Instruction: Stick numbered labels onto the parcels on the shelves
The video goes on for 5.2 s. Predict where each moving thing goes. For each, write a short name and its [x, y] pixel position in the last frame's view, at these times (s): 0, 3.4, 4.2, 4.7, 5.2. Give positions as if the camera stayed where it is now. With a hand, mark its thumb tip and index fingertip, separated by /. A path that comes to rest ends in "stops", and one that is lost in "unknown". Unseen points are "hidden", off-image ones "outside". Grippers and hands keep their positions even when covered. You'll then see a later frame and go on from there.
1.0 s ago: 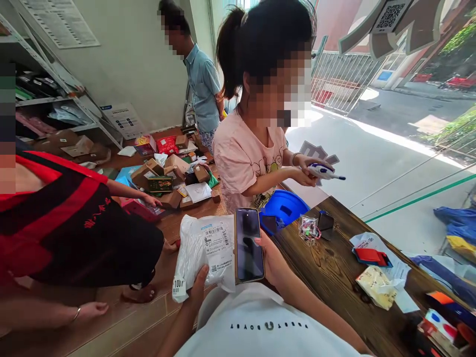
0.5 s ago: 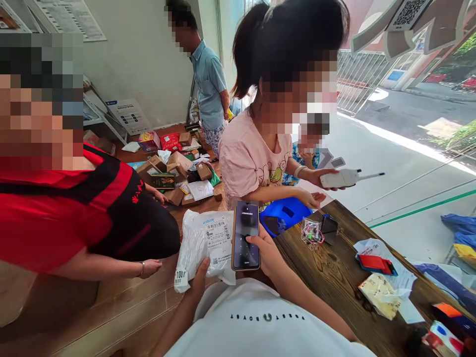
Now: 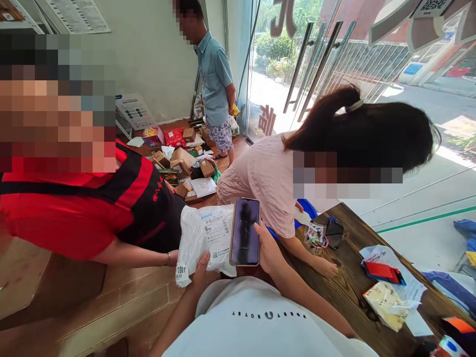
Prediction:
white plastic mailer labelled 1007: [206, 242] [104, 188] [107, 140] stops
smartphone: [245, 232] [183, 215] [180, 201] [157, 200] [165, 216]
strip of numbered labels: hidden hidden [169, 206] [141, 205] [141, 220]
left hand: [210, 247]/[207, 240] [158, 215]/[168, 212] [166, 204]/[180, 204] [142, 209]/[160, 204] [144, 228]/[163, 217]
right hand: [254, 224]/[250, 212] [182, 190]/[179, 201] [187, 178]/[181, 188] [155, 193]/[160, 184] [158, 239]/[167, 206]

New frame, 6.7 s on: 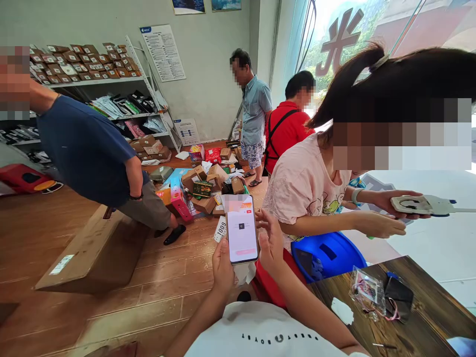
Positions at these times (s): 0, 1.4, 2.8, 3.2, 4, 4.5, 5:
smartphone: [242, 229] [241, 230] [238, 227] [236, 226] [233, 224] [230, 222] [227, 221]
strip of numbered labels: [221, 230] [220, 229] [217, 227] [215, 226] [212, 224] [210, 221] [208, 221]
left hand: [227, 239]/[233, 229] [224, 238]/[232, 229] [221, 236]/[231, 229] [220, 236]/[230, 230] [216, 233]/[226, 226] [213, 231]/[223, 224] [211, 229]/[220, 222]
right hand: [262, 233]/[261, 212] [251, 224]/[246, 217] [247, 223]/[241, 216] [245, 225]/[240, 216] [249, 229]/[244, 210] [242, 231]/[238, 211] [237, 243]/[236, 224]

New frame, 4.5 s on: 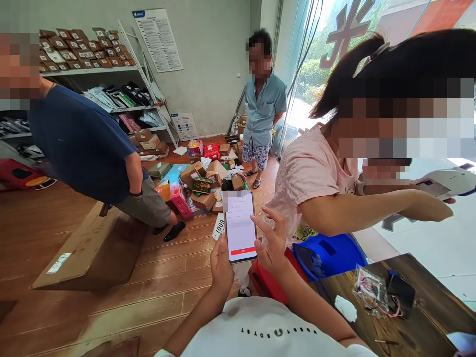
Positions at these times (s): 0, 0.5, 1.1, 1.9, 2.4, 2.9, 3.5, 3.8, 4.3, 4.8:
smartphone: [240, 227] [237, 226] [235, 226] [234, 226] [234, 225] [235, 225] [233, 225] [203, 225] [184, 232] [201, 223]
strip of numbered labels: [219, 227] [216, 226] [214, 227] [213, 227] [213, 227] [213, 225] [213, 224] [182, 230] [163, 241] [181, 226]
left hand: [223, 238]/[232, 229] [221, 236]/[229, 227] [219, 236]/[227, 227] [217, 237]/[226, 227] [218, 236]/[228, 227] [218, 235]/[227, 227] [216, 234]/[224, 226] [186, 238]/[196, 227] [166, 248]/[179, 236] [184, 235]/[195, 225]
right hand: [256, 240]/[252, 218] [251, 253]/[250, 232] [240, 269]/[235, 252] [247, 263]/[240, 251] [242, 263]/[235, 251] [247, 245]/[246, 227] [243, 234]/[239, 217] [210, 245]/[208, 216] [198, 223]/[188, 218] [204, 198]/[200, 195]

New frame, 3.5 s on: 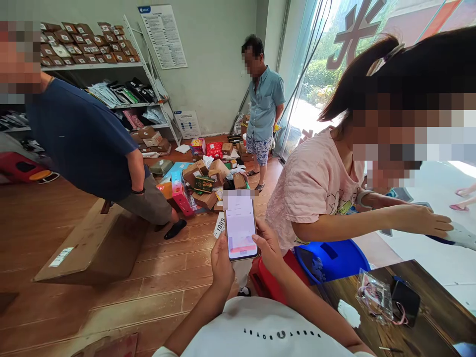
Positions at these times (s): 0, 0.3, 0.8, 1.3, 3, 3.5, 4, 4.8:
smartphone: [241, 226] [211, 226] [191, 232] [209, 223] [359, 304] outside outside [180, 231]
strip of numbered labels: [220, 225] [189, 230] [170, 240] [188, 226] [315, 273] outside [282, 331] [163, 226]
left hand: [224, 235]/[231, 227] [194, 238]/[203, 227] [173, 249]/[186, 236] [191, 235]/[201, 225] [331, 303]/[330, 288] outside outside/[299, 337] [162, 239]/[179, 230]
right hand: [252, 236]/[248, 218] [219, 246]/[216, 216] [206, 223]/[196, 217] [213, 197]/[208, 195] [392, 273]/[375, 259] outside [355, 331]/[340, 312] [173, 220]/[186, 204]

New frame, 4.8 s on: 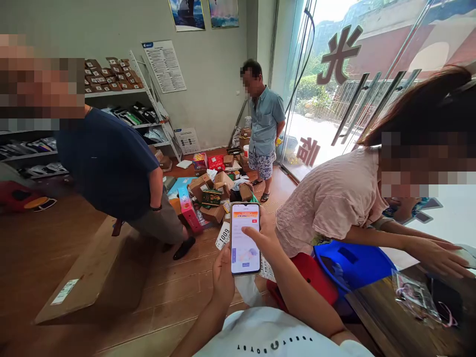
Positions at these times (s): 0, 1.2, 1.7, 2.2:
smartphone: [245, 239] [247, 229] [242, 243] [87, 285]
strip of numbered labels: [223, 236] [227, 226] [223, 234] [58, 303]
left hand: [228, 249]/[236, 239] [231, 236]/[238, 229] [224, 239]/[234, 238] [54, 309]/[86, 288]
right hand: [242, 227]/[248, 211] [252, 249]/[272, 215] [267, 242]/[247, 235] unknown

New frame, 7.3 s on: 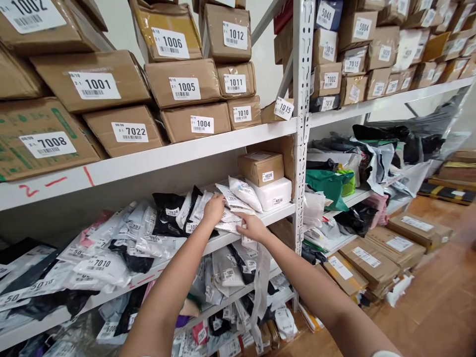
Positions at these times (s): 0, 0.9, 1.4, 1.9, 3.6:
strip of numbered labels: [261, 275] [250, 267] [255, 283] [287, 291] hidden
white plastic mailer labelled 1008: [208, 202] [178, 208] hidden hidden hidden
left hand: [224, 202]/[226, 201] [164, 210]/[165, 204] outside unknown
right hand: [237, 228]/[235, 214] [222, 227]/[230, 225] [221, 227]/[231, 223] [244, 234]/[246, 214] unknown

